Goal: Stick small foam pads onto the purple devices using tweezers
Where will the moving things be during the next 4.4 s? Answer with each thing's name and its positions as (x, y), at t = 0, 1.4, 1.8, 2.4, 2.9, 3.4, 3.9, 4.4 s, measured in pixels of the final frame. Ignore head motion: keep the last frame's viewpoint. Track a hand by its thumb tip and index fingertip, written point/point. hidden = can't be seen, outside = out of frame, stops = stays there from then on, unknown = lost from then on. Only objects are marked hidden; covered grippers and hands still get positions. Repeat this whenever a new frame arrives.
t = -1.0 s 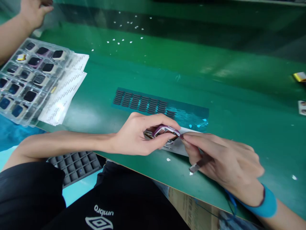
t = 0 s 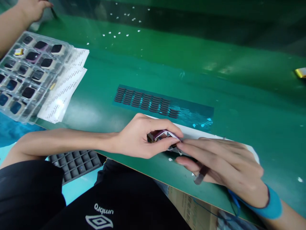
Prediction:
metal tweezers: (202, 174) (203, 175) (201, 177) (204, 172) (192, 168) (250, 139) (198, 171) (185, 170)
left hand: (180, 141)/(181, 141) (182, 146)/(177, 149) (184, 139)/(179, 144) (177, 138)/(181, 140) (178, 139)/(181, 142) (178, 141)/(180, 141) (177, 138)/(175, 138) (178, 140)/(170, 140)
right hand: (177, 155)/(176, 148) (192, 150)/(178, 142) (187, 154)/(176, 147) (193, 144)/(179, 136) (187, 146)/(176, 137) (242, 115)/(291, 77) (198, 152)/(181, 137) (193, 148)/(181, 132)

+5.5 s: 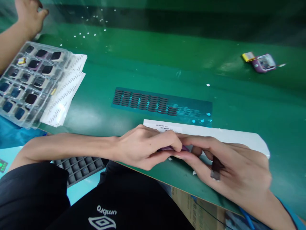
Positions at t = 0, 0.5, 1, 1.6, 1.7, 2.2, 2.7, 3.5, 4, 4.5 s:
purple smartwatch case with yellow battery: (173, 149) (177, 152) (177, 153) (174, 153) (174, 154) (175, 152) (173, 135) (178, 140) (177, 140) (173, 125)
metal tweezers: (216, 167) (236, 142) (254, 120) (216, 121) (216, 122) (229, 114) (255, 126) (253, 132) (252, 131) (265, 116)
left hand: (170, 148)/(174, 153) (183, 159)/(187, 155) (167, 144)/(174, 151) (165, 146)/(170, 149) (165, 145)/(170, 149) (165, 144)/(172, 150) (176, 139)/(177, 130) (180, 150)/(180, 134) (180, 150)/(179, 133) (172, 128)/(179, 122)

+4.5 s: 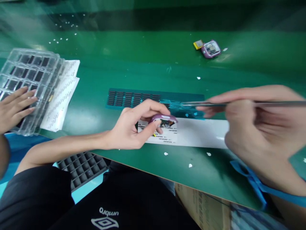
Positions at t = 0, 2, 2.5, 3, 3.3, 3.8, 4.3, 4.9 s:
purple smartwatch case with yellow battery: (164, 121) (152, 97) (154, 106) (153, 106) (152, 107) (152, 107) (156, 104) (137, 74)
metal tweezers: (244, 104) hidden hidden (178, 160) (175, 158) (172, 159) (185, 140) (202, 146)
left hand: (162, 123)/(169, 117) (157, 100)/(146, 98) (162, 109)/(145, 109) (162, 109)/(143, 110) (163, 109)/(142, 110) (162, 110)/(142, 110) (160, 107)/(158, 96) (139, 75)/(136, 65)

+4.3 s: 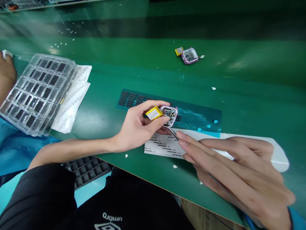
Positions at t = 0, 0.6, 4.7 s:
purple smartwatch case with yellow battery: (168, 116) (148, 83) (27, 55)
metal tweezers: (201, 160) (222, 170) hidden
left hand: (172, 119)/(171, 107) (152, 84)/(149, 73) (152, 107)/(153, 87)
right hand: (192, 149)/(183, 136) (200, 140)/(194, 131) unknown

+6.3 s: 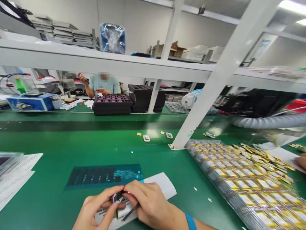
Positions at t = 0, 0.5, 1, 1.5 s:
metal tweezers: (130, 212) (135, 209) (135, 208) (137, 207)
purple smartwatch case with yellow battery: (118, 197) (117, 193) (117, 192) (119, 204)
left hand: (117, 204)/(124, 190) (119, 193)/(123, 191) (118, 188)/(119, 184) (126, 199)/(127, 200)
right hand: (129, 195)/(124, 194) (134, 191)/(125, 194) (134, 190)/(124, 188) (134, 190)/(124, 189)

